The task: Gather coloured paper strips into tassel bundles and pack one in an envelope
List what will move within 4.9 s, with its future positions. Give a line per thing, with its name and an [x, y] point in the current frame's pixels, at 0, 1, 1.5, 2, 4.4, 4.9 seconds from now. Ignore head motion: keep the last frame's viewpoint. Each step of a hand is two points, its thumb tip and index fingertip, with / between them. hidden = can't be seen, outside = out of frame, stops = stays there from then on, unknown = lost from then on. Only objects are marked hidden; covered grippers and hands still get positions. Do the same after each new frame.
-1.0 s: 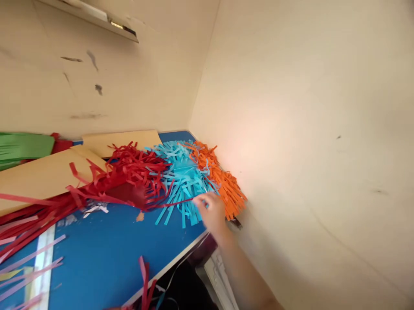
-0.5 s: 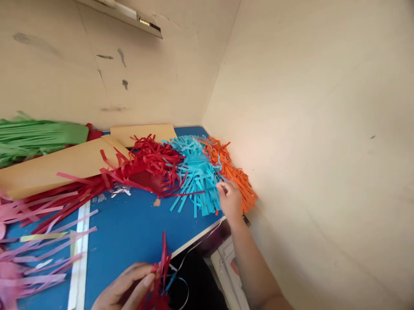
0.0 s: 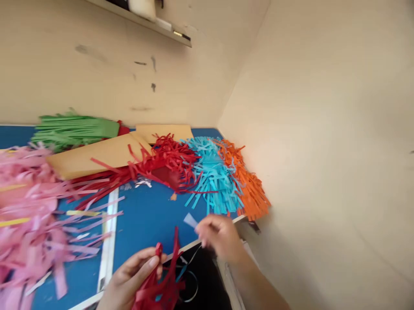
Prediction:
red paper tassel: [159, 284] outside [158, 303] [141, 299] stops
white ribbon string: [194, 251] [163, 258] [197, 239] [217, 222] [226, 210] [226, 210]
pink fringed paper tassel: hidden hidden hidden hidden [66, 199] [145, 228]
left hand: [153, 259]/[154, 257] [147, 270]/[148, 269] [163, 290]/[168, 289] unknown
right hand: [204, 219]/[201, 226] [159, 266]/[159, 273] [228, 195]/[228, 210] [242, 165]/[244, 168] [62, 198]/[21, 221] [205, 205]/[198, 191]

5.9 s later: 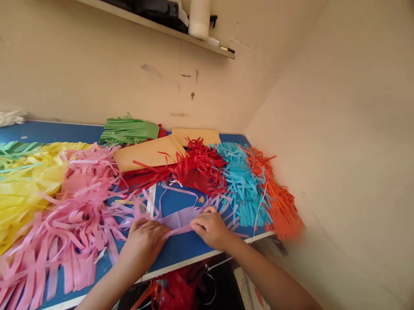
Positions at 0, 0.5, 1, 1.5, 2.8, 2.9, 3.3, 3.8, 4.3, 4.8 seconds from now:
left hand: [171, 230]/[172, 232] [168, 220]/[162, 230] [169, 217]/[162, 229] [172, 227]/[174, 228] [165, 219]/[157, 230] [164, 218]/[159, 224] [173, 219]/[171, 219] [159, 227]/[170, 224] [166, 225]/[165, 226] [167, 220]/[161, 228]
right hand: [192, 224]/[190, 229] [183, 213]/[188, 215] [182, 209]/[189, 212] [193, 221]/[187, 216] [188, 208]/[192, 210] [189, 207]/[192, 205] [182, 214]/[186, 214] [191, 212]/[190, 217] [195, 213]/[197, 214] [196, 210]/[199, 212]

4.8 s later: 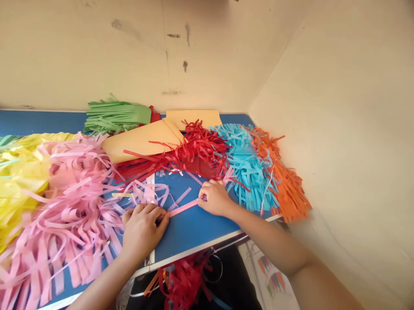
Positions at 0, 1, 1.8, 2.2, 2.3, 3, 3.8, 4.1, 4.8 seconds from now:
pink fringed paper tassel: [183, 208] [181, 206] [186, 208] [191, 205] [187, 209] [190, 265] [155, 284] [155, 287] outside
small silver twist tie: hidden hidden hidden hidden hidden hidden hidden [160, 176] [147, 244]
left hand: [168, 211]/[163, 219] [176, 210]/[182, 209] [172, 213]/[171, 216] [174, 213]/[184, 208] [177, 212]/[184, 211] [163, 266]/[181, 255] [126, 278]/[139, 282] [152, 257]/[158, 260] [136, 283]/[148, 270]
right hand: [198, 199]/[202, 200] [184, 205]/[186, 205] [198, 200]/[200, 202] [196, 201]/[195, 201] [192, 206]/[194, 206] [179, 265]/[189, 265] [160, 183]/[158, 180] [159, 179]/[158, 177] [144, 233]/[142, 231]

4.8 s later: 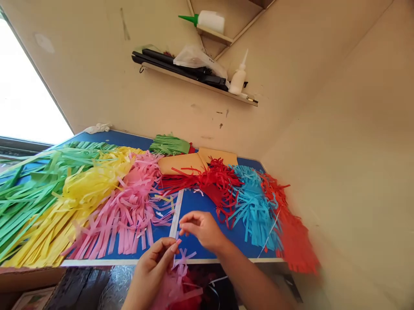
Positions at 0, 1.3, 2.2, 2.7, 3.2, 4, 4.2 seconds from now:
white ribbon string: [267, 241] [267, 241] [264, 251] [259, 246] [227, 226] [198, 242] [198, 241]
pink fringed paper tassel: [173, 277] [191, 252] hidden hidden [211, 269] [182, 279] [182, 281]
small silver twist tie: [179, 231] [210, 242] hidden hidden hidden hidden hidden
left hand: [179, 243]/[178, 248] [207, 246]/[209, 241] unknown
right hand: [180, 221]/[178, 220] [213, 240]/[211, 244] [271, 213]/[268, 216] [285, 205]/[282, 212] [236, 230]/[233, 233] [204, 241]/[200, 251] [206, 240]/[203, 251]

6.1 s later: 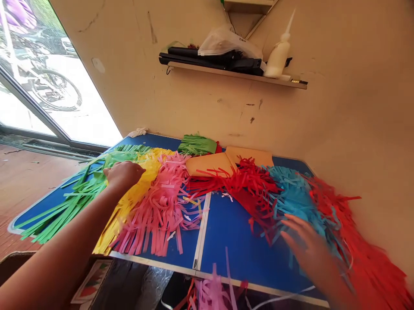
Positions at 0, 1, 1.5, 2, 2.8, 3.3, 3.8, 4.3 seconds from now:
yellow fringed paper tassel: [139, 172] [229, 212] [228, 219] [229, 223] [228, 224] [230, 222] stops
left hand: [148, 167]/[141, 170] [229, 239]/[238, 236] [205, 226]/[213, 224] [222, 227]/[218, 231] [219, 214]/[212, 218] [221, 231]/[222, 228] [221, 220]/[217, 223] [220, 219]/[215, 225]
right hand: [284, 233]/[280, 223] [305, 216]/[300, 210] [245, 234]/[235, 230] [242, 231]/[240, 231] [240, 221]/[243, 224] [240, 240]/[236, 230] [238, 220]/[238, 221] [235, 216]/[242, 223]

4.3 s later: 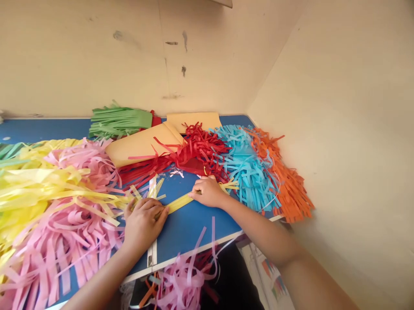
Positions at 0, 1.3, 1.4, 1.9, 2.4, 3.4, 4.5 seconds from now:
left hand: [168, 206]/[165, 214] [172, 204]/[174, 207] [168, 209]/[173, 208] [165, 213]/[168, 213] [169, 207]/[163, 213] [169, 211]/[174, 210] [173, 209]/[180, 208]
right hand: [187, 194]/[196, 197] [184, 200]/[187, 200] [190, 196]/[193, 199] [192, 202]/[196, 202] [196, 198]/[201, 199] [187, 201]/[189, 203] [182, 205]/[185, 207]

